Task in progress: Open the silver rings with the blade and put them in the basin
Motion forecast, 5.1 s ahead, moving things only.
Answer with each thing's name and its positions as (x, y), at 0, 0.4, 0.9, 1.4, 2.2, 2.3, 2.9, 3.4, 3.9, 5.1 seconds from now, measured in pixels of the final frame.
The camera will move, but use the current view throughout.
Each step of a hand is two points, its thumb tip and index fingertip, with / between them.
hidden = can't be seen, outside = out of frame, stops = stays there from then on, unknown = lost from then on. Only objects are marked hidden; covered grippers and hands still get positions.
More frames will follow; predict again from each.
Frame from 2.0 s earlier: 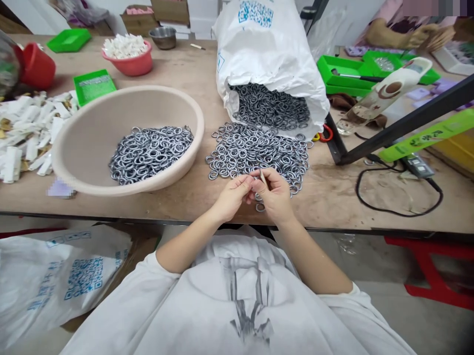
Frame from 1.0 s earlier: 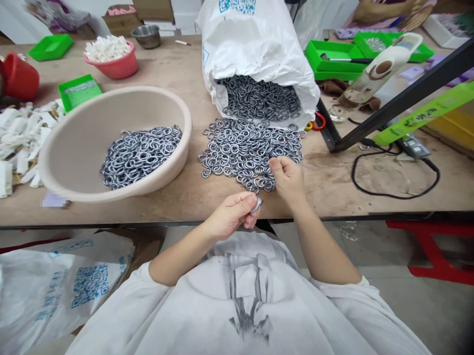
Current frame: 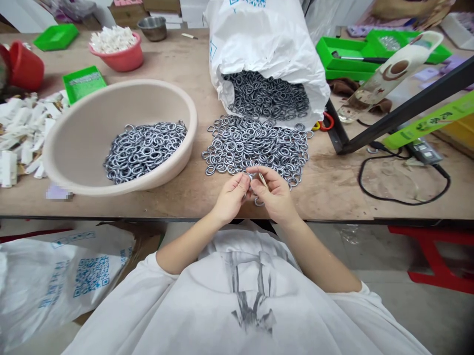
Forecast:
small blade with white handle: (263, 181) (255, 186) (263, 165) (261, 176) (250, 190) (250, 191) (260, 180) (259, 168) (258, 182) (250, 175)
bunch of silver rings: (249, 181) (246, 188) (239, 194) (237, 189) (241, 191) (241, 192) (242, 202) (229, 193) (238, 191) (226, 192)
left hand: (254, 174)/(250, 188) (249, 174)/(244, 191) (246, 183)/(245, 195) (240, 171)/(242, 182) (245, 178)/(242, 191) (244, 179)/(241, 192) (245, 192)/(240, 204) (231, 176)/(239, 183) (246, 180)/(243, 190) (235, 183)/(237, 181)
right hand: (250, 179)/(250, 175) (251, 190)/(253, 197) (255, 167)/(258, 167) (250, 171)/(250, 180) (246, 197)/(249, 201) (245, 197)/(249, 203) (245, 180)/(250, 187) (246, 169)/(244, 177) (243, 183)/(241, 177) (248, 178)/(250, 179)

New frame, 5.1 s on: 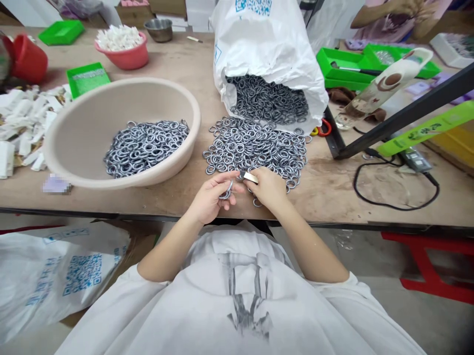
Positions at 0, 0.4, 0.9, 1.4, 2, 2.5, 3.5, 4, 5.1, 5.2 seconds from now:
small blade with white handle: (249, 177) (261, 180) (251, 190) (246, 193) (244, 178) (235, 178) (242, 191) (262, 171) stops
bunch of silver rings: (226, 191) (234, 193) (238, 197) (234, 196) (217, 193) (205, 189) (235, 192) (248, 209) (222, 192) (226, 186)
left hand: (235, 182)/(237, 180) (243, 174)/(241, 183) (245, 177)/(244, 191) (239, 173)/(236, 190) (224, 176)/(226, 181) (211, 175)/(209, 178) (240, 179)/(234, 191) (246, 195)/(239, 209) (235, 179)/(231, 181) (240, 180)/(238, 180)
right hand: (247, 178)/(249, 180) (248, 178)/(244, 183) (238, 193)/(239, 180) (239, 195)/(243, 202) (239, 181)/(242, 179) (234, 181)/(235, 182) (239, 194)/(239, 201) (251, 175)/(253, 183) (247, 175)/(248, 172) (246, 173)/(248, 170)

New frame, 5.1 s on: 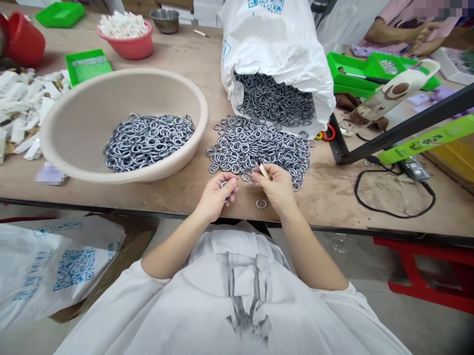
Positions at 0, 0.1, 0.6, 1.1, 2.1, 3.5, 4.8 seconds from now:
small blade with white handle: (264, 172) (264, 172) (252, 183) (249, 184) (254, 183) (248, 196) hidden
bunch of silver rings: (226, 191) (230, 186) (229, 181) (232, 194) (228, 195) (236, 204) (244, 202)
left hand: (240, 179)/(235, 181) (245, 180)/(242, 181) (237, 173)/(233, 184) (243, 178)/(237, 190) (239, 182)/(238, 188) (248, 185)/(240, 193) (257, 189)/(252, 196)
right hand: (252, 175)/(252, 172) (251, 173)/(253, 171) (247, 184)/(248, 182) (247, 185)/(246, 191) (246, 185)/(252, 186) (243, 198)/(250, 208) unknown

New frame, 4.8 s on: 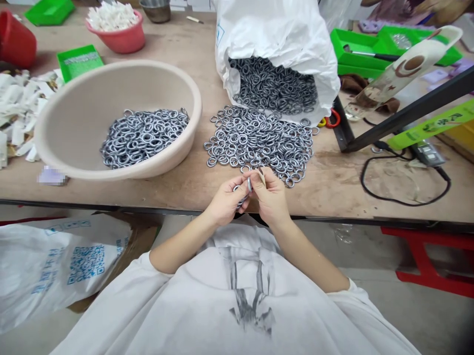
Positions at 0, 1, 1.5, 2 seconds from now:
small blade with white handle: hidden (255, 190) (267, 170) (254, 167)
bunch of silver rings: (242, 195) (238, 200) (238, 202) (220, 188)
left hand: (255, 180)/(250, 188) (251, 181)/(245, 191) (251, 186)/(246, 199) (231, 172)/(230, 174)

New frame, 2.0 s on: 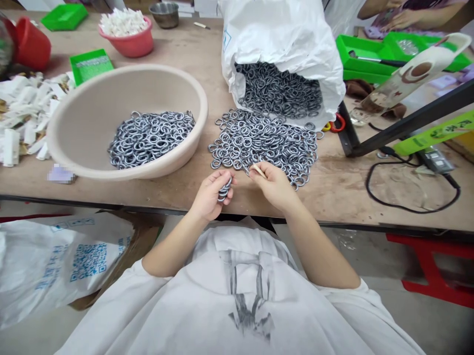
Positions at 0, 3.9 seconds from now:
small blade with white handle: (258, 170) (339, 178)
left hand: (235, 174)/(234, 176) (249, 151)/(245, 133)
right hand: (248, 172)/(247, 176) (338, 180)/(323, 186)

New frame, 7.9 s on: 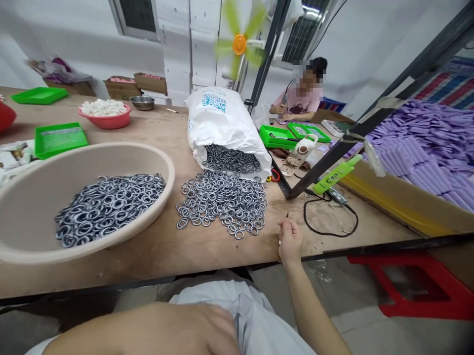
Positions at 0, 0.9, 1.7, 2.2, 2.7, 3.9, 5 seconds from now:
small blade with white handle: (286, 218) hidden (229, 224) (224, 243) hidden (236, 236) (228, 235)
silver ring: hidden (206, 218) (219, 234) (219, 237) (229, 251) (231, 260) (216, 234)
left hand: outside (206, 221)/(204, 224) (221, 239)/(217, 240) (221, 243)/(218, 243) (227, 254)/(223, 256) (232, 265)/(226, 267) (219, 232)/(217, 240)

